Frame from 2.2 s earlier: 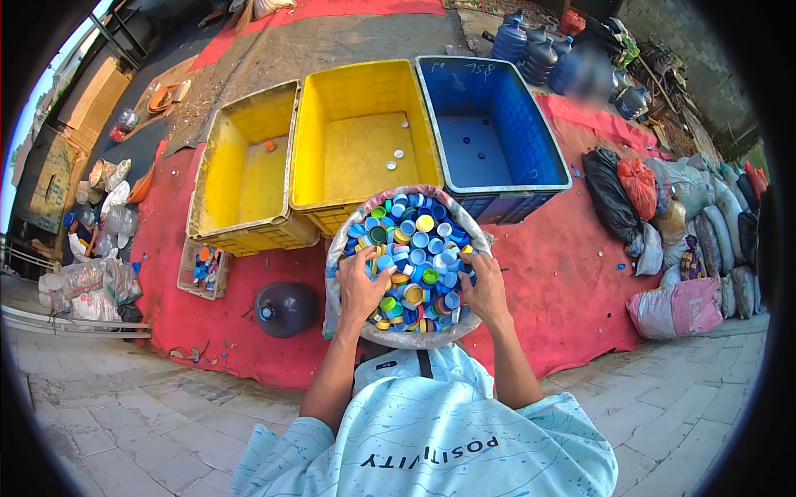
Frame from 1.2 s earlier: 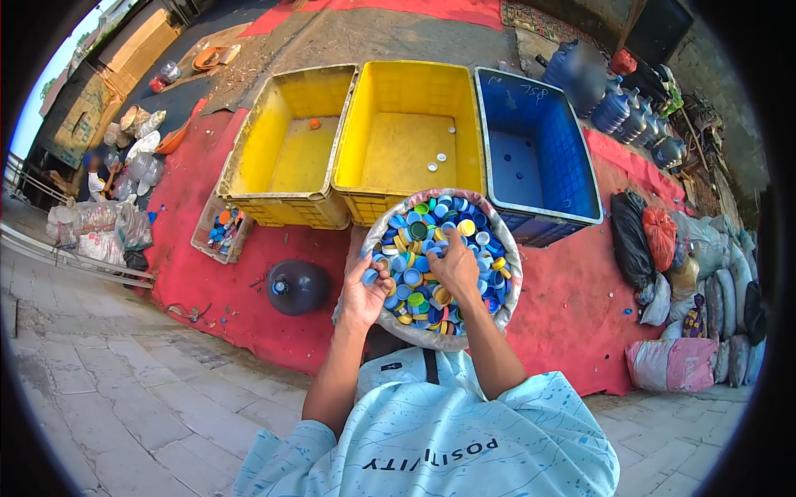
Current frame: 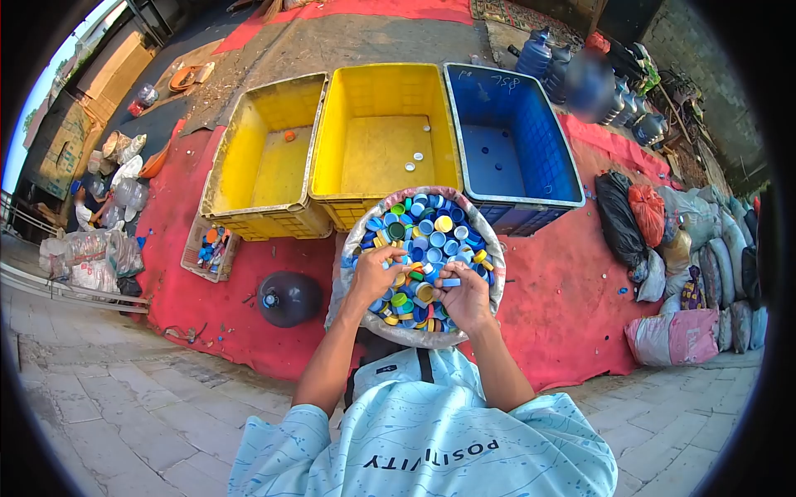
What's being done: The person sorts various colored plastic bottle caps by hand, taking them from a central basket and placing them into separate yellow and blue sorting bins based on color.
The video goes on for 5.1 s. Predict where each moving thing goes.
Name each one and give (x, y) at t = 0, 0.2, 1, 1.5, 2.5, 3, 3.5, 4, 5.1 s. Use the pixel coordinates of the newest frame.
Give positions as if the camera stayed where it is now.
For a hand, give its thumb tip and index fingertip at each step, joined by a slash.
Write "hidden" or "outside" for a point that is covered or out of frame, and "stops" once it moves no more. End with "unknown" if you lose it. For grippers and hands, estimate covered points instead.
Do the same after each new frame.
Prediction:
light blue bottle caps: hidden hidden (352, 276) (375, 252) hidden hidden hidden hidden hidden
light blue bottle caps: (449, 280) (435, 278) (432, 261) (430, 250) hidden hidden hidden hidden hidden
left hand: (406, 267)/(404, 253) (372, 256)/(372, 247) (340, 265)/(353, 258) (358, 240)/(378, 233) (352, 265)/(352, 266) (355, 286)/(347, 269) (352, 292)/(344, 277) (348, 294)/(339, 280) (387, 276)/(376, 253)
right hand: (459, 265)/(451, 268) (431, 265)/(432, 265) (394, 245)/(395, 237) (437, 232)/(429, 232) (469, 272)/(468, 265) (411, 296)/(417, 285) (388, 291)/(395, 264) (386, 291)/(393, 263) (443, 293)/(447, 279)

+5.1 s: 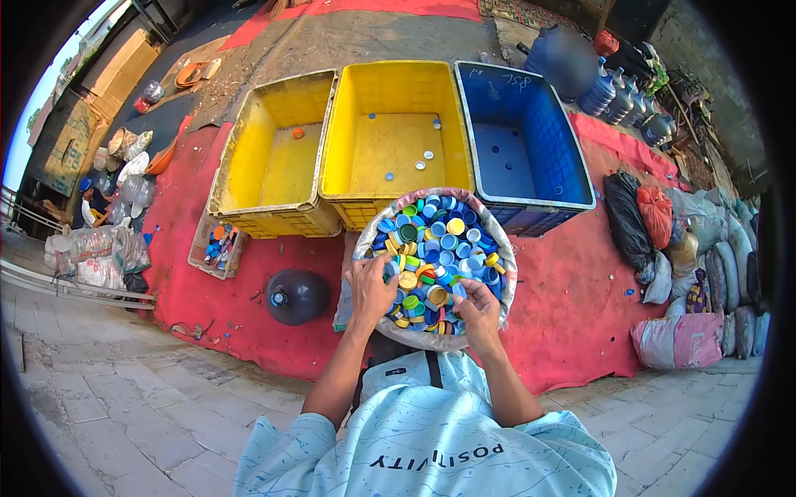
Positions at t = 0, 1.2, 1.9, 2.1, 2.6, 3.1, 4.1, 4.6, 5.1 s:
pale blue bottle caps: (459, 292) hidden (426, 285) (436, 293) (438, 303) (438, 301) hidden hidden hidden
pale blue bottle caps: hidden (341, 319) (374, 309) (383, 307) (386, 305) (386, 306) hidden hidden hidden
left hand: (399, 279)/(388, 256) (340, 300)/(339, 299) (386, 316)/(368, 299) (389, 314)/(371, 298) (395, 308)/(376, 297) (397, 308)/(380, 299) (387, 192)/(386, 187) (409, 306)/(396, 298) (422, 304)/(410, 292)
right hand: (455, 297)/(459, 283) (398, 300)/(399, 286) (425, 283)/(421, 272) (440, 288)/(427, 276) (444, 300)/(431, 286) (448, 301)/(432, 282) (471, 208)/(492, 193) (467, 303)/(470, 280) (493, 283)/(495, 255)

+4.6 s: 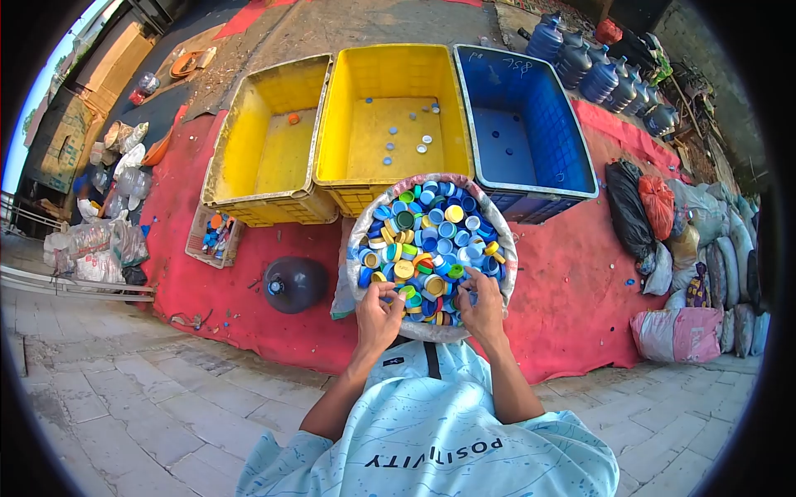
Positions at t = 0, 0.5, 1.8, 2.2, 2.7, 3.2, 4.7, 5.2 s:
dark blue bottle caps: hidden hidden (510, 297) (505, 296) (503, 290) (500, 283) (509, 277) hidden
dark blue and white bottle caps: hidden hidden hidden hidden (421, 293) (415, 299) (467, 237) (521, 155)
left hand: (405, 297)/(392, 289) (418, 294)/(406, 282) (461, 286)/(443, 258) (460, 282)/(443, 257) (410, 275)/(419, 272) (424, 277)/(420, 276) (460, 216)/(475, 227) (495, 120)/(498, 152)
right hand: (466, 293)/(468, 270) (493, 273)/(495, 244) (521, 291)/(513, 280) (490, 291)/(496, 283) (484, 282)/(491, 273) (502, 279)/(499, 266) (525, 279)/(507, 252) (542, 183)/(549, 185)

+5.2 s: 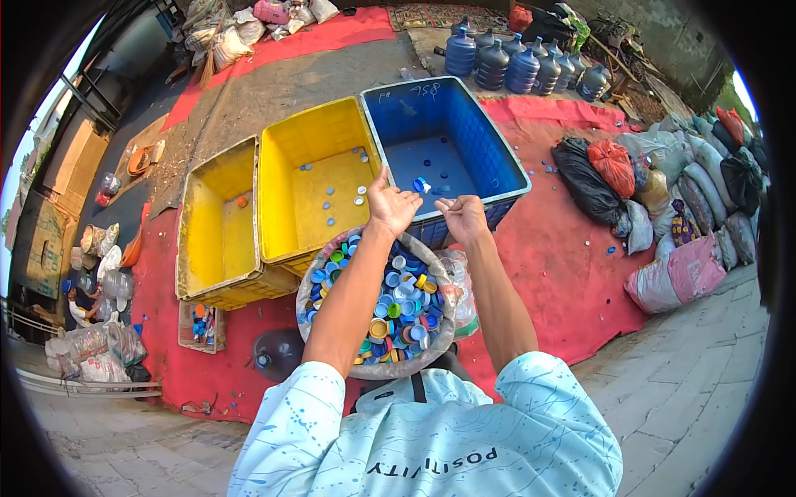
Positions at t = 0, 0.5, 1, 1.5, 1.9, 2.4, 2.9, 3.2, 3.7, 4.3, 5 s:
yellow bottle caps: hidden hidden (374, 328) (374, 328) (375, 329) (341, 321) (326, 356) (324, 351) (321, 344) (318, 335) (308, 366)
yellow bottle caps: hidden hidden hidden hidden hidden hidden hidden (384, 318) (393, 330) (355, 319) (342, 321)
left hand: (382, 165)/(405, 189) (325, 263)/(333, 273) (339, 322)/(347, 337) (371, 335)/(360, 329) (375, 332)/(360, 320) (337, 322)/(335, 312) (316, 339)/(321, 333) (336, 340)/(324, 334) (331, 348)/(321, 326) (328, 343)/(313, 324) (289, 356)/(302, 341)
right hand: (451, 204)/(458, 203) (457, 279)/(462, 262) (428, 317)/(431, 306) (419, 324)/(417, 307) (409, 330)/(406, 313) (394, 335)/(388, 316) (390, 336)/(379, 314) (385, 329)/(381, 303) (402, 311)/(390, 308) (351, 329)/(353, 314) (345, 333)/(346, 308)

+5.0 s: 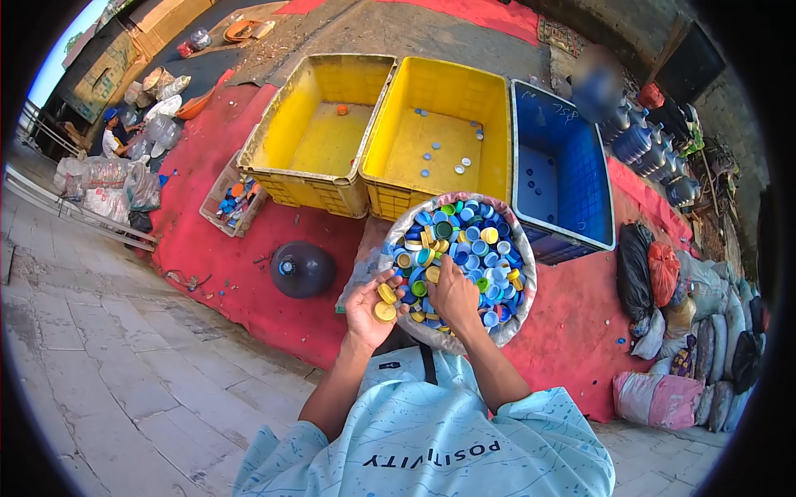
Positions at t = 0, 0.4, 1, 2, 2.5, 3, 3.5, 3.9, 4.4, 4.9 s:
yellow bottle caps: (386, 303) (385, 309) (349, 289) hidden hidden hidden hidden hidden hidden hidden
yellow bottle caps: (434, 273) (432, 282) (397, 276) hidden hidden hidden hidden hidden hidden hidden
dark blue bottle caps: hidden hidden hidden hidden hidden hidden hidden (400, 293) (414, 309) hidden
left hand: (368, 283)/(390, 274) (379, 289)/(391, 278) (332, 267)/(349, 267) (328, 199)/(337, 211) (399, 275)/(389, 266) (402, 285)/(393, 275) (421, 276)/(412, 261) (396, 274)/(402, 278) (441, 306)/(430, 305) (448, 331)/(432, 318)
right hand: (430, 286)/(446, 263) (429, 286)/(448, 259) (409, 261)/(390, 253) (394, 256)/(390, 230) (465, 307)/(467, 287) (468, 307)/(467, 290) (467, 300)/(470, 283) (460, 272)/(472, 249) (459, 266)/(467, 248) (493, 257)/(489, 245)

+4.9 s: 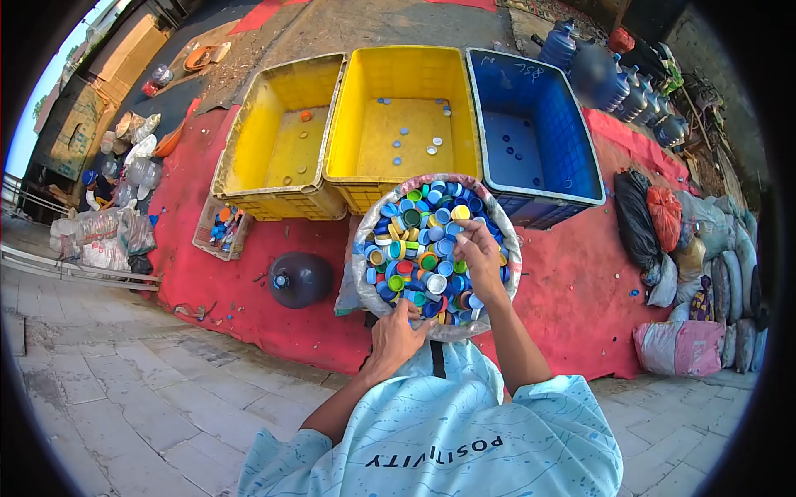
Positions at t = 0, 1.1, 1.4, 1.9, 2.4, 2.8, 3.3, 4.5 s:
dark blue bottle caps: hidden (387, 298) (383, 300) (388, 301) (392, 296) (396, 292) (400, 287) (444, 273)
dark blue bottle caps: hidden hidden hidden (470, 290) (469, 299) (470, 300) (461, 292) (486, 288)
left hand: (430, 322)/(412, 310) (376, 281)/(395, 278) (373, 274)/(389, 281) (393, 280)/(390, 282) (415, 285)/(418, 270) (414, 293)/(414, 280) (415, 278)/(412, 267) (442, 256)/(453, 251)
right hand: (459, 239)/(455, 226) (455, 301)/(456, 281) (451, 297)/(451, 278) (469, 281)/(463, 269) (484, 277)/(470, 279) (484, 278)/(470, 279) (478, 275)/(462, 275) (500, 284)/(484, 263)

